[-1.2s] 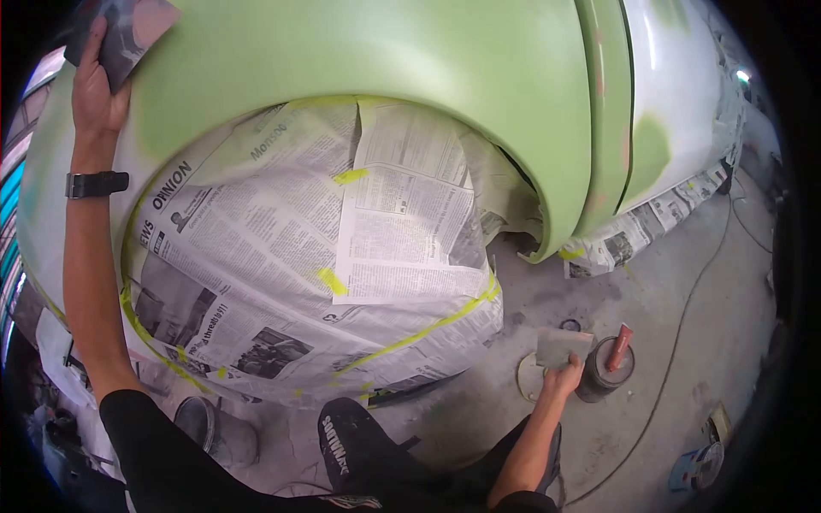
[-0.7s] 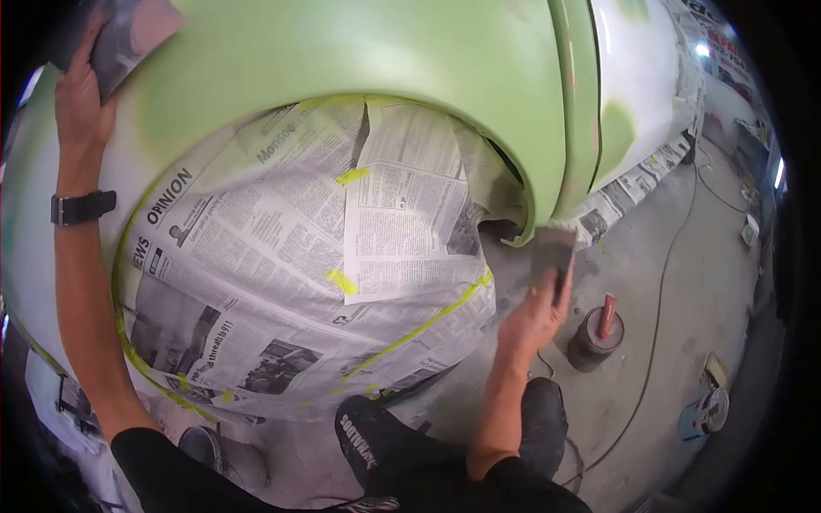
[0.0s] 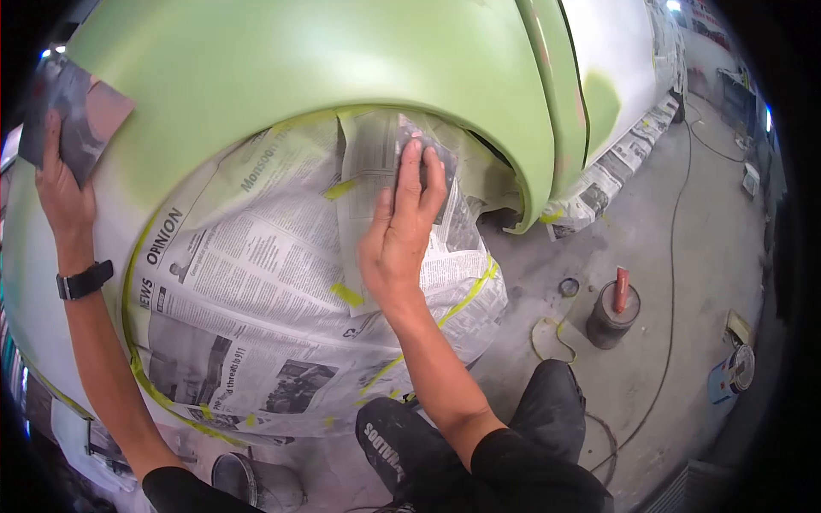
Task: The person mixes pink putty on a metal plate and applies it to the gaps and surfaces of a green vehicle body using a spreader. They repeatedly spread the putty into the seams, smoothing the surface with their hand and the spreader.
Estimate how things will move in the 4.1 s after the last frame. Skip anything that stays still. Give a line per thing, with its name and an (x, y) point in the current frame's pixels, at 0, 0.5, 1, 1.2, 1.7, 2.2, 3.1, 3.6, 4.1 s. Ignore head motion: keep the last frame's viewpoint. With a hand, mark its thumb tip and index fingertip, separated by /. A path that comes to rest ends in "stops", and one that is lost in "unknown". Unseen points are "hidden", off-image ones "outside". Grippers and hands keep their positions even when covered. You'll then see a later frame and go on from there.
metal mixing plate with pink putty: (74, 118) (74, 119) (74, 119) (75, 118) (77, 115) (78, 118) (288, 358) (355, 315) (426, 311)
flat metal putty spreader: (425, 167) (401, 151) (406, 155) (410, 145) (404, 153) (405, 156) (378, 181) (505, 341) (455, 373)
left hand: (81, 141)/(57, 110) (54, 131)/(61, 107) (48, 128)/(62, 105) (47, 129)/(60, 108) (64, 131)/(65, 110) (84, 141)/(60, 108) (263, 365)/(251, 342) (349, 335)/(347, 321) (413, 321)/(424, 328)
right hand: (381, 195)/(411, 142) (358, 179)/(384, 125) (361, 178)/(383, 126) (365, 167)/(387, 117) (367, 169)/(384, 125) (369, 166)/(382, 125) (387, 196)/(370, 157) (527, 352)/(493, 338) (465, 381)/(445, 353)

